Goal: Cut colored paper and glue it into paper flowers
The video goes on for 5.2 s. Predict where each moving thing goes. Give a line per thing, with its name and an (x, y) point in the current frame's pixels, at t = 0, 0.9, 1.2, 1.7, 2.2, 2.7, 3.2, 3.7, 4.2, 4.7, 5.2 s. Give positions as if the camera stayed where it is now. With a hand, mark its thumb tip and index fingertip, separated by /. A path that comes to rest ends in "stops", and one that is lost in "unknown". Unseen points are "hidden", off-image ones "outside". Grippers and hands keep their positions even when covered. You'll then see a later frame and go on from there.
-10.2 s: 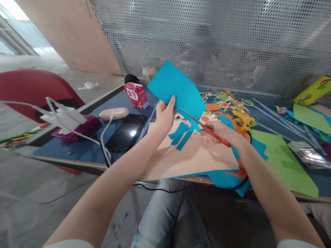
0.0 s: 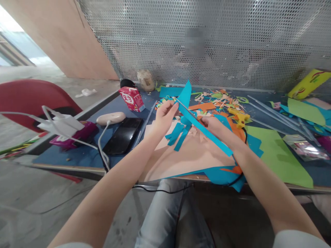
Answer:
red and yellow handled scissors: (197, 118) (200, 112) (208, 110) (207, 110) (215, 106) (232, 101) (217, 106) (203, 117) (201, 117) stops
blue paper sheet: (185, 96) (191, 111) (194, 113) stops
long blue paper strip: (207, 132) (202, 136) (200, 128) (188, 126) (182, 133) (204, 108) (189, 79) (184, 87) (191, 88) (191, 93) (197, 90)
left hand: (180, 105)/(177, 110) (183, 105)/(183, 112) (195, 117)/(192, 113) (190, 113)/(190, 113) (194, 119)/(195, 118) (195, 121)/(196, 123) (176, 100)/(179, 103) (178, 100)/(179, 105) (181, 103)/(181, 108) (185, 107)/(182, 108) (185, 108)/(182, 107)
right hand: (197, 124)/(205, 127) (194, 125)/(199, 119) (195, 119)/(201, 117) (195, 117)/(200, 118) (199, 112)/(208, 111) (216, 102)/(224, 104) (205, 110)/(211, 112) (198, 124)/(207, 123) (199, 123)/(205, 124) (197, 124)/(205, 125) (196, 125)/(205, 125)

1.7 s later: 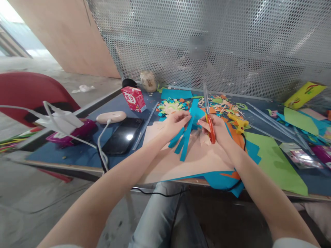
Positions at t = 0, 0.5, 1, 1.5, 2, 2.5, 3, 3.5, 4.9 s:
red and yellow handled scissors: (208, 115) (217, 112) (233, 108) (218, 112) (204, 121) (202, 121) stops
long blue paper strip: (189, 130) (182, 136) (206, 113) (193, 85) (188, 92) (195, 93) (195, 98) (200, 95) (197, 100)
left hand: (192, 117)/(191, 117) (195, 123)/(196, 122) (196, 125)/(197, 127) (180, 103)/(181, 107) (181, 103)/(182, 109) (184, 106)/(184, 112) (188, 111)/(184, 111) (187, 111)/(185, 111) (186, 115)/(186, 111)
right hand: (197, 121)/(201, 122) (201, 117)/(210, 116) (218, 107)/(225, 110) (206, 115)/(212, 117) (199, 128)/(207, 127) (200, 127)/(205, 128) (198, 128)/(205, 129) stops

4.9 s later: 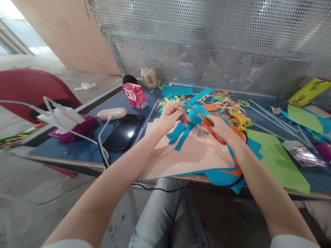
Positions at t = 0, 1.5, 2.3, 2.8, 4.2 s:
red and yellow handled scissors: (202, 118) (203, 119) (201, 122) (210, 110) (211, 109)
blue paper sheet: (197, 114) (197, 114) (197, 114) (199, 116) (185, 91)
long blue paper strip: (198, 96) (192, 109) stops
short blue paper strip: hidden (185, 117) (186, 134) (188, 138) (188, 138)
left hand: (187, 111)/(186, 108) (186, 111)/(186, 107) (189, 125)/(191, 125) (184, 121)/(189, 110) (184, 85)/(185, 89)
right hand: (198, 126)/(206, 126) (199, 126)/(210, 127) (200, 125)/(204, 122) (207, 116)/(211, 113) (212, 114)/(213, 114)

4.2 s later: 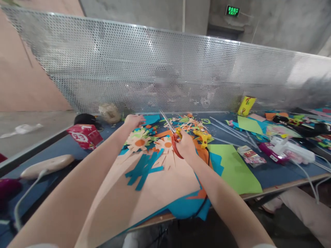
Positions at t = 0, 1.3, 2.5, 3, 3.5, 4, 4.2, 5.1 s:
red and yellow handled scissors: (173, 133) (174, 135) (168, 170) stops
long blue paper strip: (145, 142) (145, 142) (145, 142) (145, 142) (145, 142) (138, 143) (144, 149) (143, 144)
left hand: (145, 116)/(148, 119) (155, 159)/(158, 150) (154, 144)/(154, 146) (154, 148)/(156, 151) (153, 148)/(155, 148) (151, 146)/(154, 146) (156, 149)/(159, 151) (153, 149)/(156, 149)
right hand: (174, 138)/(175, 138) (175, 138)/(178, 138) (178, 162)/(174, 163) (184, 149)/(181, 143) (187, 143)/(185, 140) (186, 144)/(181, 139) (188, 145)/(183, 141) (177, 140)/(176, 134)

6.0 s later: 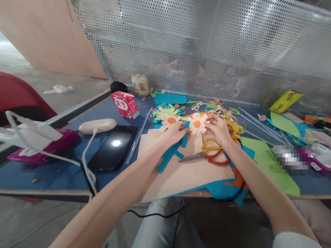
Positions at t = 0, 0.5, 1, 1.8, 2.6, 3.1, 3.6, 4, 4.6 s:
long blue paper strip: (187, 124) (187, 121) (175, 111) (176, 114) (178, 114) (183, 114) (183, 114) (184, 115) (182, 105)
peach paper flower with orange center and ribbon tails: (197, 124) (199, 125) (204, 123) (197, 131) (196, 133) (197, 137) stops
left hand: (187, 129)/(188, 129) (186, 123)/(188, 122) (174, 109)/(170, 111) (182, 118)/(177, 119) (190, 124)/(185, 122) (195, 126)/(185, 125) (193, 120)/(185, 124) (190, 118)/(186, 123) (186, 119)/(188, 109)
right hand: (204, 124)/(209, 116) (203, 125)/(209, 125) (212, 124)/(217, 124) (202, 130)/(207, 129) (205, 128)/(210, 117) (197, 135)/(200, 119) (199, 136)/(202, 125) stops

